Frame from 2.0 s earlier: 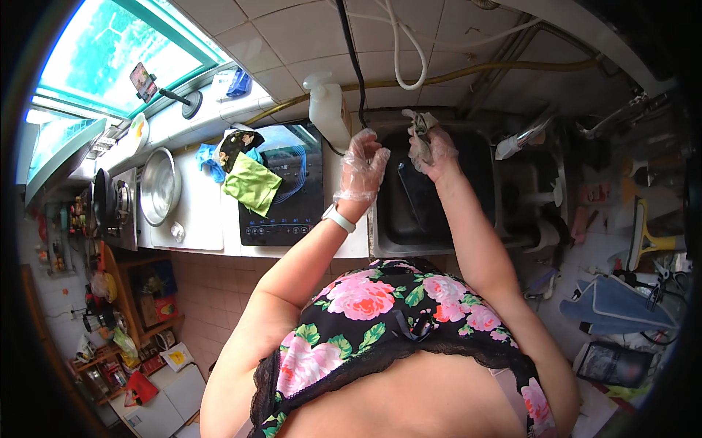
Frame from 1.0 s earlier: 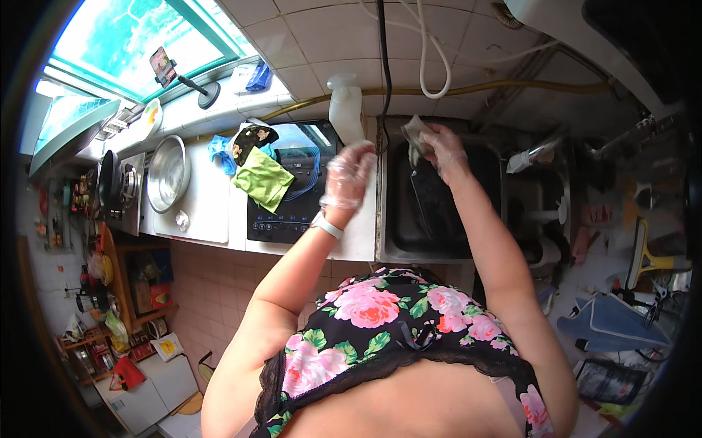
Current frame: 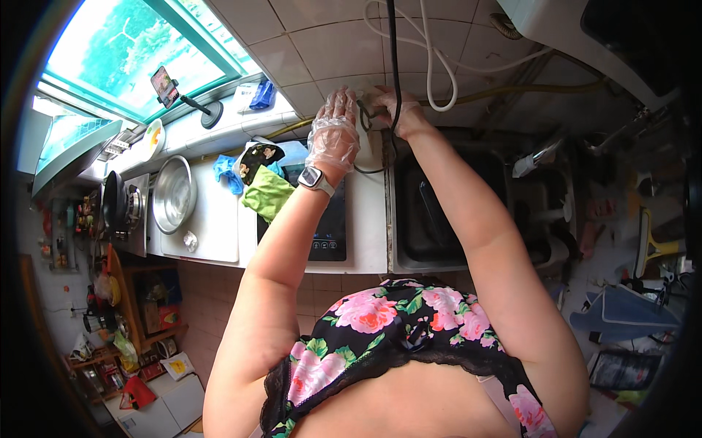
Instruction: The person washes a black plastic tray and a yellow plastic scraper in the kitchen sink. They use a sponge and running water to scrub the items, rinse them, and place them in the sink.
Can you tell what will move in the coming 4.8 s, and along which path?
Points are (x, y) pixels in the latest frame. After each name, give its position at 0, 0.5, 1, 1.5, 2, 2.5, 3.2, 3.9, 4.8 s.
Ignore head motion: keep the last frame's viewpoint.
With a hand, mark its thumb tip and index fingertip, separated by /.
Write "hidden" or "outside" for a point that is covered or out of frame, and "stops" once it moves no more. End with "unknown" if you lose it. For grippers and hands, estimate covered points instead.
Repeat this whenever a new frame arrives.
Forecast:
grey-green dish sponge cloth: (371, 104) (418, 141) (517, 225) (488, 230) (468, 231) (457, 248) (438, 271) (419, 248) (345, 227)
dark translucent bin with yellow-rimmed hinged lid: (437, 210) (437, 210) (437, 210) (437, 210) (494, 198) (457, 218) (467, 263) (451, 232) (450, 240)
small yellow plastic piece: hidden hidden hidden (501, 197) (509, 201) (487, 195) (483, 209) (478, 225) (493, 237)
left hand: (348, 126)/(351, 92) (352, 134)/(338, 100) (476, 240)/(493, 196) (459, 235)/(470, 209) (421, 226)/(428, 204) (368, 247)/(354, 231) (463, 209)/(453, 175) (447, 232)/(454, 207) (469, 246)/(475, 224)
right hand: (374, 100)/(373, 90) (426, 151)/(425, 138) (521, 231)/(520, 221) (494, 222)/(494, 219) (474, 229)/(470, 225) (463, 238)/(461, 237) (447, 263)/(445, 262) (427, 251)/(421, 250) (435, 273)/(425, 268)

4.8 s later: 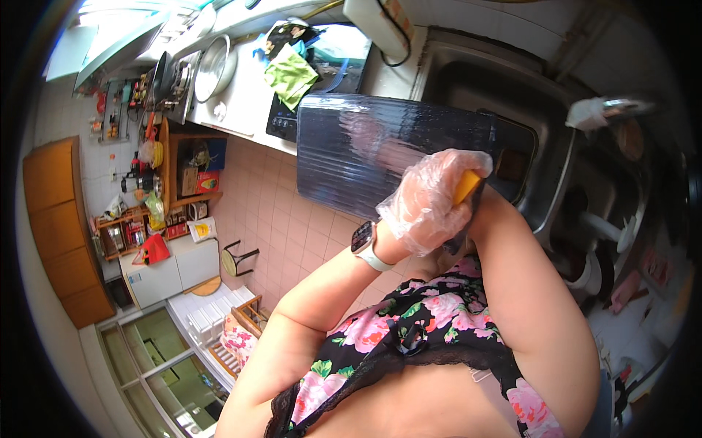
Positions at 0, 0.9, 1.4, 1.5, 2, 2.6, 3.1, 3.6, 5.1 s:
grey-green dish sponge cloth: (353, 123) (323, 197) (331, 184) (331, 189) (376, 196) (436, 206) hidden hidden (489, 207)
dark translucent bin with yellow-rimmed hinged lid: (378, 153) (367, 150) (374, 146) (375, 146) (381, 160) (399, 175) (413, 178) (421, 175) (421, 160)
small yellow plastic piece: (466, 186) (484, 166) (491, 179) (494, 177) (471, 166) (466, 153) (486, 145) (485, 157) (281, 123)
left hand: (463, 194)/(480, 165) (488, 183)/(494, 146) (492, 194)/(502, 161) (495, 192)/(505, 159) (475, 182)/(483, 145) (475, 173)/(470, 135) (489, 157)/(490, 120) (495, 171)/(493, 140) (271, 115)/(274, 105)
right hand: (440, 215)/(431, 204) (445, 215)/(434, 194) (429, 225)/(418, 211) (427, 227)/(415, 213) (419, 219)/(409, 210) (452, 199)/(442, 202) (457, 203)/(468, 182) (454, 205)/(462, 189) (499, 198)/(501, 203)

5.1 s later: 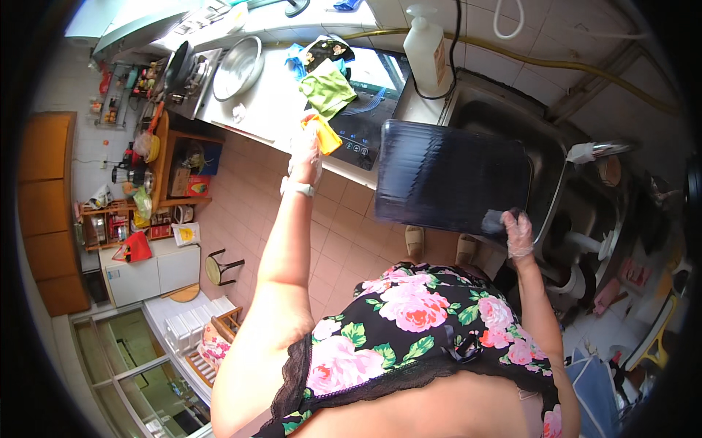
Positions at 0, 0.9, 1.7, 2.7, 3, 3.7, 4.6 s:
grey-green dish sponge cloth: (495, 221) (501, 209) hidden (470, 205) (511, 132) (468, 179) (457, 189)
dark translucent bin with yellow-rimmed hinged lid: (450, 178) (455, 178) (429, 180) (432, 172) (433, 174) (429, 173) (430, 163)
small yellow plastic piece: (322, 134) (347, 123) stops
left hand: (315, 124)/(315, 116) (426, 180)/(429, 141) (403, 169)/(392, 132) (400, 165)/(393, 128) stops
right hand: (503, 213)/(503, 218) (523, 205)/(508, 196) (420, 203)/(408, 194) (479, 210)/(471, 202) (519, 157)/(515, 147) (483, 186)/(485, 189) (466, 185)/(461, 182)

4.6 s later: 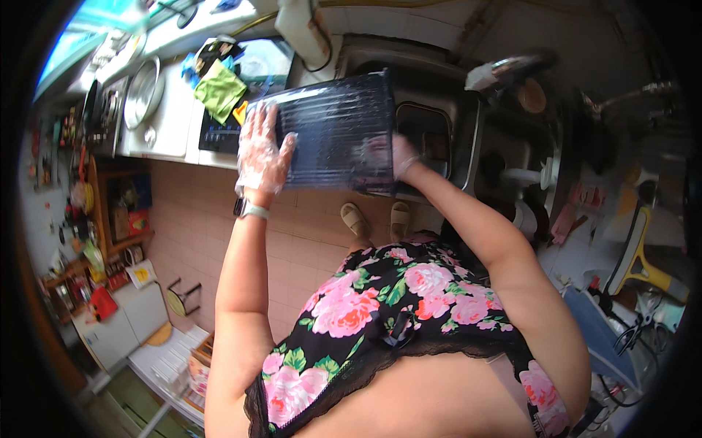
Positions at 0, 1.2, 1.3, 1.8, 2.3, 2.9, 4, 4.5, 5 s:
grey-green dish sponge cloth: (366, 153) (379, 184) (386, 183) (437, 134) (445, 136) (460, 129) (513, 136) (527, 167) (533, 207)
dark translucent bin with yellow-rimmed hinged lid: (327, 134) (325, 139) (327, 137) (322, 140) (313, 160) (271, 156) (327, 141) (355, 105) (374, 110)
left hand: (289, 139)/(271, 109) (284, 142)/(266, 112) (284, 141)/(266, 111) (282, 141)/(264, 110) (232, 150)/(227, 132) (225, 147)/(240, 142) (260, 115)/(249, 86) (304, 51)/(316, 36) (336, 50)/(344, 30)
right hand: (375, 147)/(368, 145) (391, 192)/(381, 185) (397, 187)/(390, 180) (435, 138)/(438, 137) (444, 139)/(447, 142) (466, 133)/(452, 131) (519, 150)/(510, 138) (531, 176)/(520, 170) (535, 215)/(527, 209)

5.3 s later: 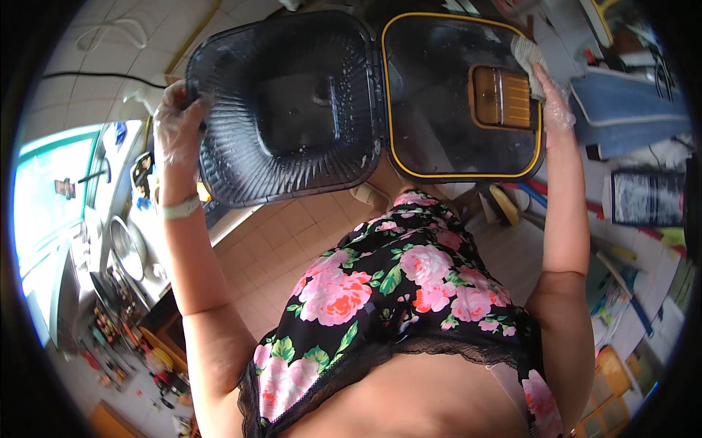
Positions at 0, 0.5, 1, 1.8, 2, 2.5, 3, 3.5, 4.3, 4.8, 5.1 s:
grey-green dish sponge cloth: (528, 60) (606, 145) (581, 190) (527, 200) (520, 192) (536, 188) (417, 136) (425, 122) (437, 102) (428, 86) (366, 185)
dark translucent bin with yellow-rimmed hinged lid: (287, 107) (377, 135) (369, 119) (356, 78) (338, 91) (339, 117) (342, 106) (359, 95) (305, 99) (294, 94) (284, 97)
left hand: (205, 99)/(197, 84) (287, 112)/(276, 91) (303, 81)/(294, 56) (338, 204)/(380, 210) (368, 183)/(415, 193) (399, 201)/(406, 184) (397, 197)/(404, 189) (410, 215)/(411, 183) (391, 197)/(393, 164) (362, 168)/(372, 147) (351, 156)/(372, 149)
right hand: (535, 67)/(523, 64) (613, 156)/(604, 143) (583, 201)/(576, 190) (528, 212)/(521, 198) (519, 202)/(507, 198) (531, 187)/(543, 185) (424, 143)/(423, 135) (350, 164)/(355, 153) (454, 133)/(447, 119) (422, 141)/(414, 110) (400, 222)/(380, 207)

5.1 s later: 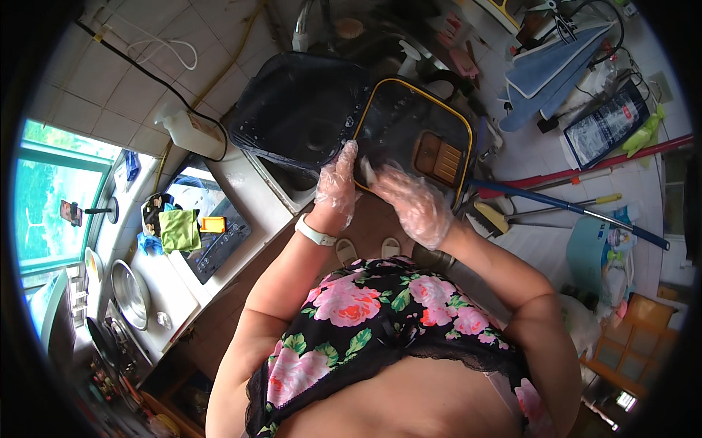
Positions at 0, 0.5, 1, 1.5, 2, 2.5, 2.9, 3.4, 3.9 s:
grey-green dish sponge cloth: (367, 172) (372, 177) (414, 156) (454, 137) (476, 158) (366, 151) (418, 173) (377, 96) (395, 99)
left hand: (354, 147)/(367, 147) (352, 152)/(364, 149) (357, 157)/(366, 150) (354, 158)/(362, 150) (359, 153)/(365, 145) (356, 142)/(366, 141) (353, 142)/(361, 140) (370, 163)/(363, 154) (375, 170)/(373, 160)
right hand: (399, 198)/(381, 187) (410, 189)/(390, 178) (403, 115)/(386, 105) (473, 161)/(466, 153) (480, 157)/(477, 150) (374, 189)/(369, 180) (425, 196)/(425, 190) (387, 113)/(385, 105) (410, 111)/(406, 107)

